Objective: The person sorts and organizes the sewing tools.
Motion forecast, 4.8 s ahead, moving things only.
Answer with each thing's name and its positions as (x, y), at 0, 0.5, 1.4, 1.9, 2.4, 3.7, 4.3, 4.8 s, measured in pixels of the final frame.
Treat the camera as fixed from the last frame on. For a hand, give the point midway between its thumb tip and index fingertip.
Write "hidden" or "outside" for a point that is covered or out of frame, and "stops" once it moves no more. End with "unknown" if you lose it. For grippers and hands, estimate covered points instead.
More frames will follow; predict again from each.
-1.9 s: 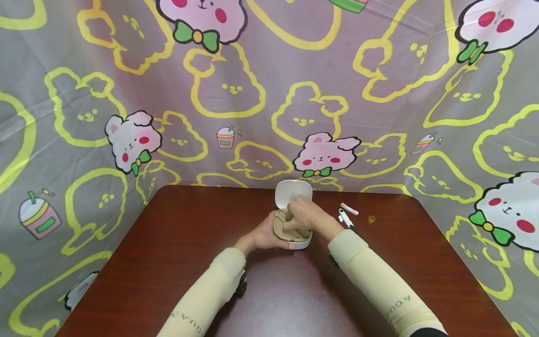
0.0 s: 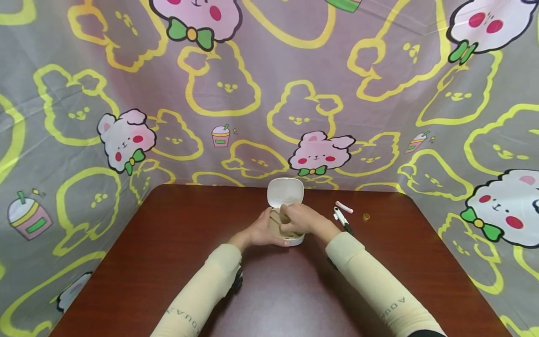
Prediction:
right hand: (284, 224) (288, 228) (295, 229) (305, 226) (316, 222) (341, 218) stops

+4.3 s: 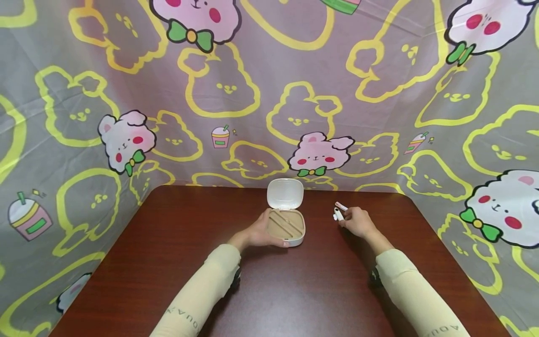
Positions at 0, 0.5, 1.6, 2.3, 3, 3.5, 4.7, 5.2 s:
white and black thread snips: (340, 216) (340, 217) (331, 215) (321, 216) (311, 221) (306, 224) (294, 220) (288, 216)
right hand: (341, 221) (341, 223) (334, 220) (323, 221) (313, 226) (308, 229) (296, 226) (290, 222)

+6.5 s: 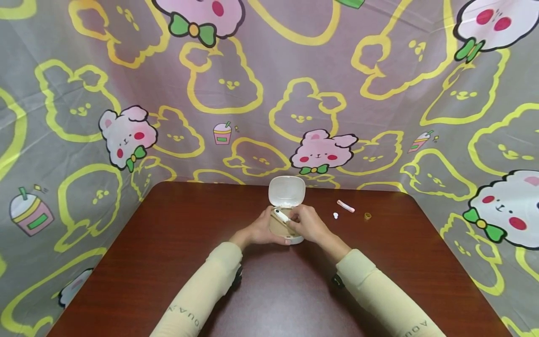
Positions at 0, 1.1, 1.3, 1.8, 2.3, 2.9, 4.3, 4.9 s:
right hand: (289, 223) (293, 227) (295, 228) (301, 229) (309, 224) (324, 219) (336, 215) (333, 219)

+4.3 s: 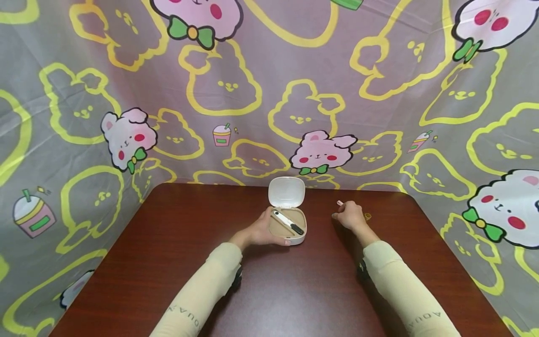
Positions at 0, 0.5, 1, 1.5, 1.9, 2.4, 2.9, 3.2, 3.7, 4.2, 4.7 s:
small white needle threader: (333, 216) (330, 216) (331, 216) (327, 217) (316, 215) (303, 216) (289, 219) (284, 220) (284, 223) (283, 226) (282, 229)
right hand: (336, 216) (333, 219) (333, 218) (327, 217) (317, 216) (303, 217) (291, 219) (285, 220) (284, 224) stops

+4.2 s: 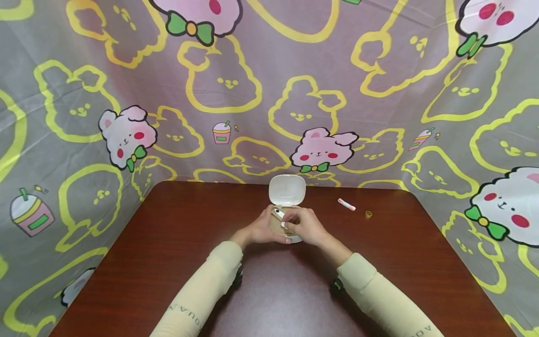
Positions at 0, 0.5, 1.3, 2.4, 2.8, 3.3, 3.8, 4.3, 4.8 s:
right hand: (283, 225) (283, 226) (298, 226) (321, 221) (329, 216) (338, 209) stops

